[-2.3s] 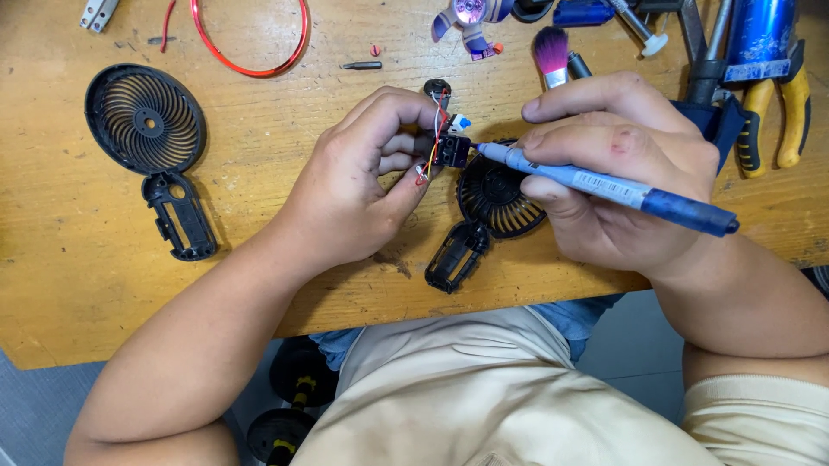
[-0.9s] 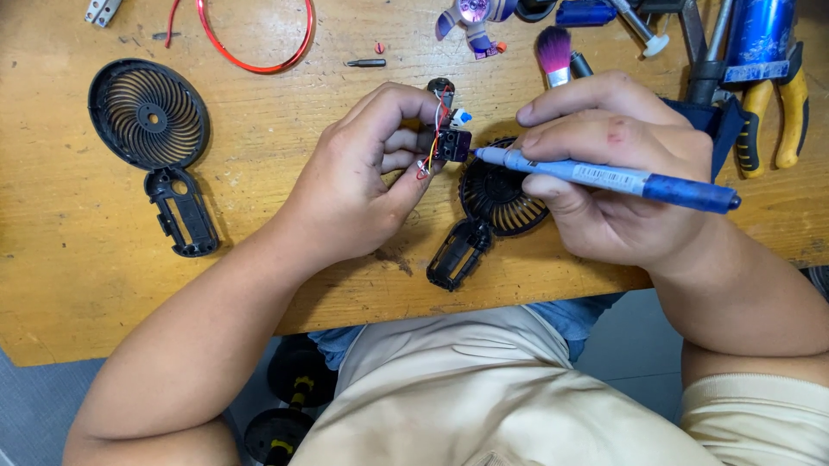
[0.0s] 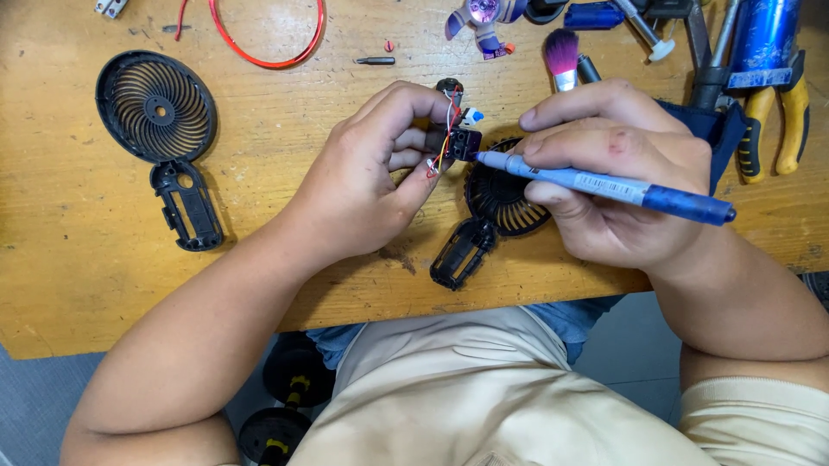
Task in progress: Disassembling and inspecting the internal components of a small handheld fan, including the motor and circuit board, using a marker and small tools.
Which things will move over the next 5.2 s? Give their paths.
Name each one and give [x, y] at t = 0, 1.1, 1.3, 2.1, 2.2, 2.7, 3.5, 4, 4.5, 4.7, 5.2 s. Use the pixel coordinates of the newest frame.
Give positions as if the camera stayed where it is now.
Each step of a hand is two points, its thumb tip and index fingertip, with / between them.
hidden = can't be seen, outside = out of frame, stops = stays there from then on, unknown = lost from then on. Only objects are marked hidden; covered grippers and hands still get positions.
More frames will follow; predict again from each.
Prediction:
blue marker pen: [604, 186] [606, 193] [595, 201] [601, 199] [610, 189] [611, 167] [598, 174] [549, 129] [562, 112] stops
black battery holder with wired motor: [459, 140] [460, 139] [460, 139] [459, 139] [459, 140] [461, 135] [461, 134] [458, 124] [482, 128] stops
left hand: [432, 162]/[450, 125] [433, 162]/[451, 122] [431, 164]/[451, 123] [437, 161]/[452, 124] [437, 161]/[453, 123] [441, 160]/[453, 122] [445, 159]/[459, 113] [441, 144]/[462, 89] [102, 362]/[93, 341] [62, 367]/[54, 355] [100, 359]/[85, 348]
right hand: [531, 192]/[527, 157] [529, 196]/[528, 163] [527, 201]/[522, 167] [533, 194]/[531, 162] [538, 186]/[536, 154] [541, 174]/[542, 143] [534, 165]/[538, 149] [484, 175]/[516, 111] [493, 158]/[535, 95] [500, 152]/[542, 95] [501, 157]/[543, 100]

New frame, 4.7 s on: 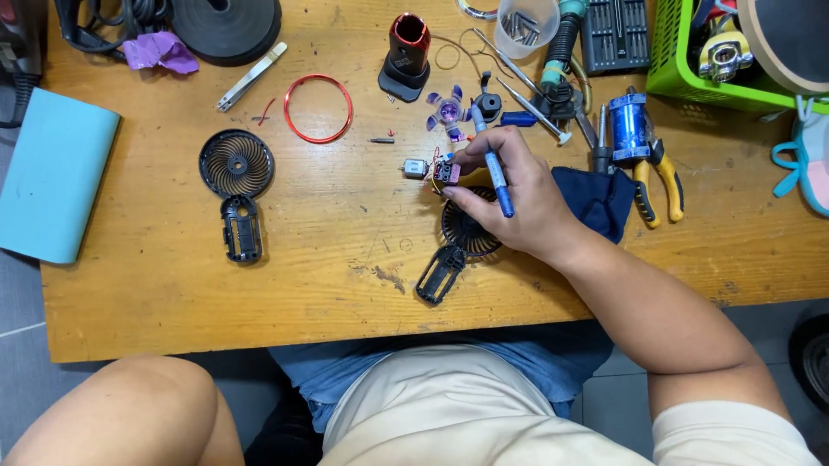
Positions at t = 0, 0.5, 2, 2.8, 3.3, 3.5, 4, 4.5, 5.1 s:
blue marker pen: [492, 163] [492, 163] [563, 154] [538, 189] [526, 185] stops
left hand: [70, 399]/[66, 386] [109, 388]/[100, 376] [432, 199]/[439, 166] stops
right hand: [455, 190]/[475, 152] [455, 192]/[475, 154] [535, 151]/[527, 134] [493, 193]/[487, 171] [482, 187]/[478, 170] stops

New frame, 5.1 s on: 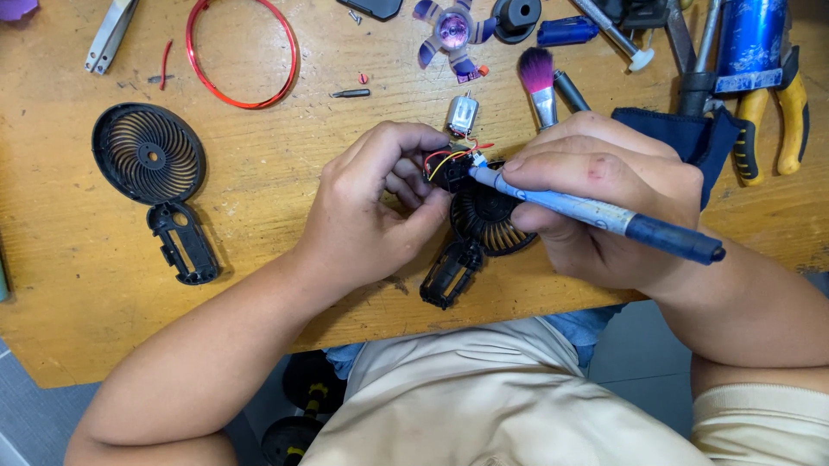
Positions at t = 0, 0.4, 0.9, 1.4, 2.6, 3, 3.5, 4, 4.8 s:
blue marker pen: [595, 212] [598, 212] [600, 213] [640, 162] [596, 206] [595, 210] [594, 212] [592, 211] [585, 219]
right hand: [517, 217]/[509, 175] [519, 218]/[512, 175] [520, 216]/[511, 173] [565, 176]/[541, 146] [525, 217]/[511, 172] [528, 220]/[512, 179] [526, 219]/[510, 175] [522, 218]/[510, 174] [512, 221]/[503, 186]

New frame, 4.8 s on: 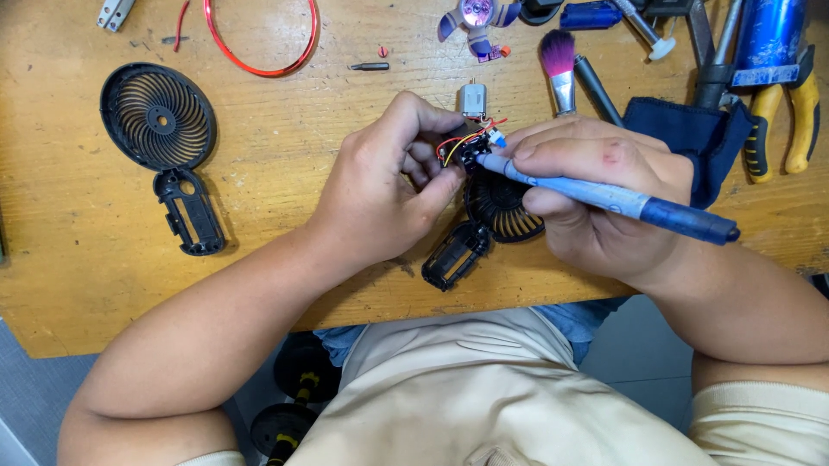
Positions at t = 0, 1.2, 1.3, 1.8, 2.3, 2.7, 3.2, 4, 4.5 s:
blue marker pen: [606, 197] [602, 202] [609, 199] [602, 204] [599, 206] [603, 201] [621, 178] [671, 155] [695, 158]
black battery holder with wired motor: [468, 149] [467, 149] [468, 149] [467, 150] [466, 149] [468, 146] [474, 146] [478, 139] [434, 87]
left hand: [460, 173]/[458, 130] [459, 173]/[459, 131] [460, 173]/[461, 131] [459, 175]/[460, 132] [459, 175]/[460, 132] [463, 172]/[461, 130] [458, 171]/[466, 125] [464, 167]/[464, 120] [416, 118]/[451, 87]
right hand: [533, 196]/[524, 163] [531, 201]/[521, 166] [533, 201]/[526, 163] [532, 198]/[521, 166] [523, 202]/[519, 165] [530, 197]/[525, 162] [539, 192]/[536, 144] [613, 165]/[590, 124] [653, 170]/[628, 119]

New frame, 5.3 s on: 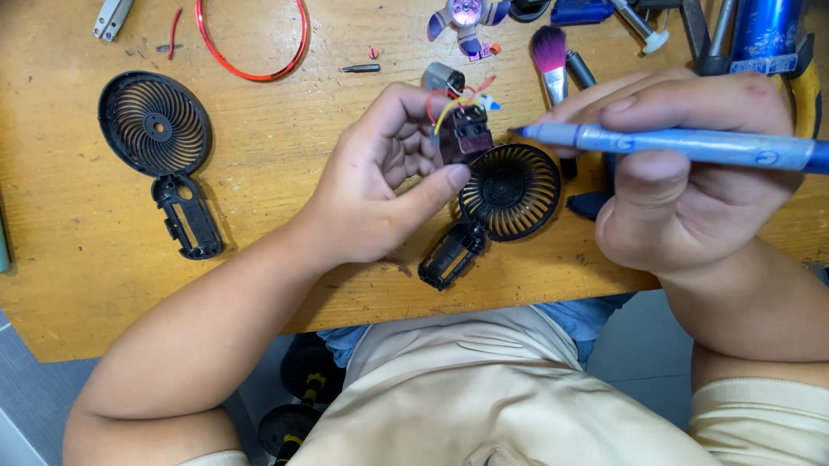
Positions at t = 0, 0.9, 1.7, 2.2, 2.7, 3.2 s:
blue marker pen: [676, 145] [667, 173] [637, 101] [572, 65] [548, 32] [538, 39]
black battery holder with wired motor: [464, 132] [474, 142] [417, 91] [459, 158] [452, 150] [443, 154]
left hand: [463, 176]/[453, 115] [468, 174]/[464, 122] [377, 109]/[436, 101] [449, 187]/[472, 134] [442, 176]/[450, 132] [435, 190]/[436, 135]
right hand: [643, 152]/[617, 106] [588, 168]/[566, 132] [590, 87]/[584, 54] [524, 65]/[521, 36] [506, 45]/[514, 9] [509, 44]/[506, 28]

